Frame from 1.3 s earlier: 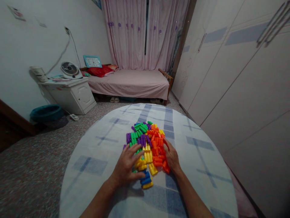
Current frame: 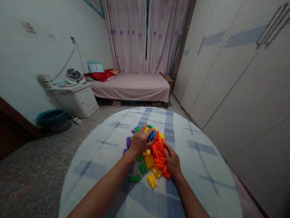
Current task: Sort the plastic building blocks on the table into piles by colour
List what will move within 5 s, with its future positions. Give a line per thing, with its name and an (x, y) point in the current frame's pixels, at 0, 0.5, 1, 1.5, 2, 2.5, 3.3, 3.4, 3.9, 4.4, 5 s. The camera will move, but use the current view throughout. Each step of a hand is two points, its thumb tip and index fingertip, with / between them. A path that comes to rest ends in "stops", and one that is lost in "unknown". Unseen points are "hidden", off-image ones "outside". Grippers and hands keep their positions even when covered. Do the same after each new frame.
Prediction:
pile of multicoloured plastic blocks: (149, 154) (149, 154) (145, 148) stops
blue plastic blocks: (152, 136) (158, 134) (160, 135) stops
left hand: (153, 139)/(153, 131) (155, 133)/(154, 127) (127, 145)/(128, 142) (127, 143)/(130, 142) (128, 143)/(130, 142) (127, 144)/(130, 144) (127, 144)/(129, 144) (127, 144)/(129, 144) (127, 144)/(130, 144) (127, 144)/(130, 144) (132, 155)/(132, 149)
right hand: (166, 149)/(163, 144) (165, 150)/(163, 144) (157, 161)/(161, 145) (158, 158)/(158, 148) (163, 149)/(164, 145) (145, 131)/(145, 127) (160, 187)/(159, 163) (159, 182)/(157, 164) (163, 155)/(160, 150) (143, 132)/(143, 125) (171, 148)/(170, 143)

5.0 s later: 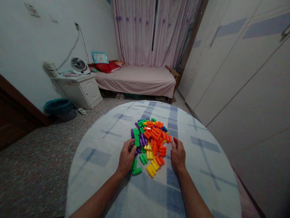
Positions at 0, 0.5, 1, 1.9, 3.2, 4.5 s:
left hand: (135, 146)/(135, 141) (152, 179)/(153, 158) (154, 168)/(155, 155) (143, 122)/(141, 124) (164, 153)/(163, 145) (134, 120)/(135, 119)

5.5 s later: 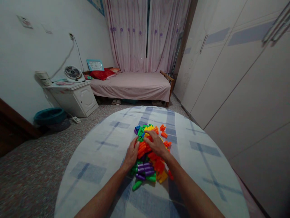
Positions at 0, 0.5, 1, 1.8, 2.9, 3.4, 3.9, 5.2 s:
pile of multicoloured plastic blocks: (150, 154) (149, 153) (149, 154) (150, 160) (146, 159) (146, 160) (147, 158) (149, 156)
left hand: (138, 142)/(138, 138) (135, 125)/(136, 124) (146, 126)/(148, 128) (128, 158)/(133, 154) (123, 150)/(127, 145) (124, 150)/(128, 145) (123, 150)/(127, 145) (128, 154)/(131, 148)
right hand: (145, 137)/(144, 132) (160, 126)/(160, 125) (152, 123)/(148, 127) (174, 161)/(171, 152) (161, 132)/(160, 130) (142, 132)/(143, 134) outside/(129, 199) (142, 197)/(139, 189)

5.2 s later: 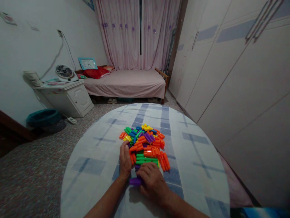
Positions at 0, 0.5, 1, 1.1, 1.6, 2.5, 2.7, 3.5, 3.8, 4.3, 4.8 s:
orange plastic block: hidden hidden hidden hidden hidden (167, 138) (181, 138) stops
orange plastic block: hidden hidden hidden hidden hidden hidden hidden hidden (162, 140) (177, 134) (182, 135)
left hand: (125, 146)/(128, 141) (127, 154)/(127, 146) (146, 163)/(140, 147) (143, 157)/(138, 145) (112, 139)/(116, 137) (115, 138)/(120, 141) (116, 139)/(120, 140) stops
right hand: (139, 181)/(136, 175) (159, 139)/(160, 133) (155, 144)/(156, 136) (157, 143)/(157, 136) (167, 140)/(166, 133) (167, 141)/(166, 136) (179, 140)/(181, 136) (160, 143)/(157, 133) (159, 143)/(158, 138) (176, 138)/(175, 132) (182, 137)/(182, 134)

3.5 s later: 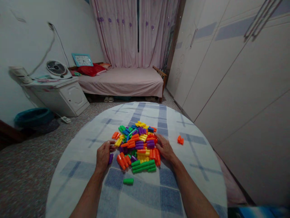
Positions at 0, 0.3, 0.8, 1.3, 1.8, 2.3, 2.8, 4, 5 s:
orange plastic block: hidden (159, 142) (174, 135) (180, 136) (185, 138) stops
orange plastic block: hidden hidden (158, 142) (158, 142) (158, 141) (171, 134) (173, 137) stops
orange plastic block: hidden hidden hidden hidden hidden hidden (151, 139) (157, 142) (182, 139)
right hand: (157, 144)/(154, 134) (156, 145)/(155, 139) (174, 139)/(173, 133) (180, 138)/(179, 134) (158, 145)/(157, 138) (170, 137)/(172, 132) (173, 138)/(173, 133) (156, 145)/(154, 138) (182, 137)/(185, 133)

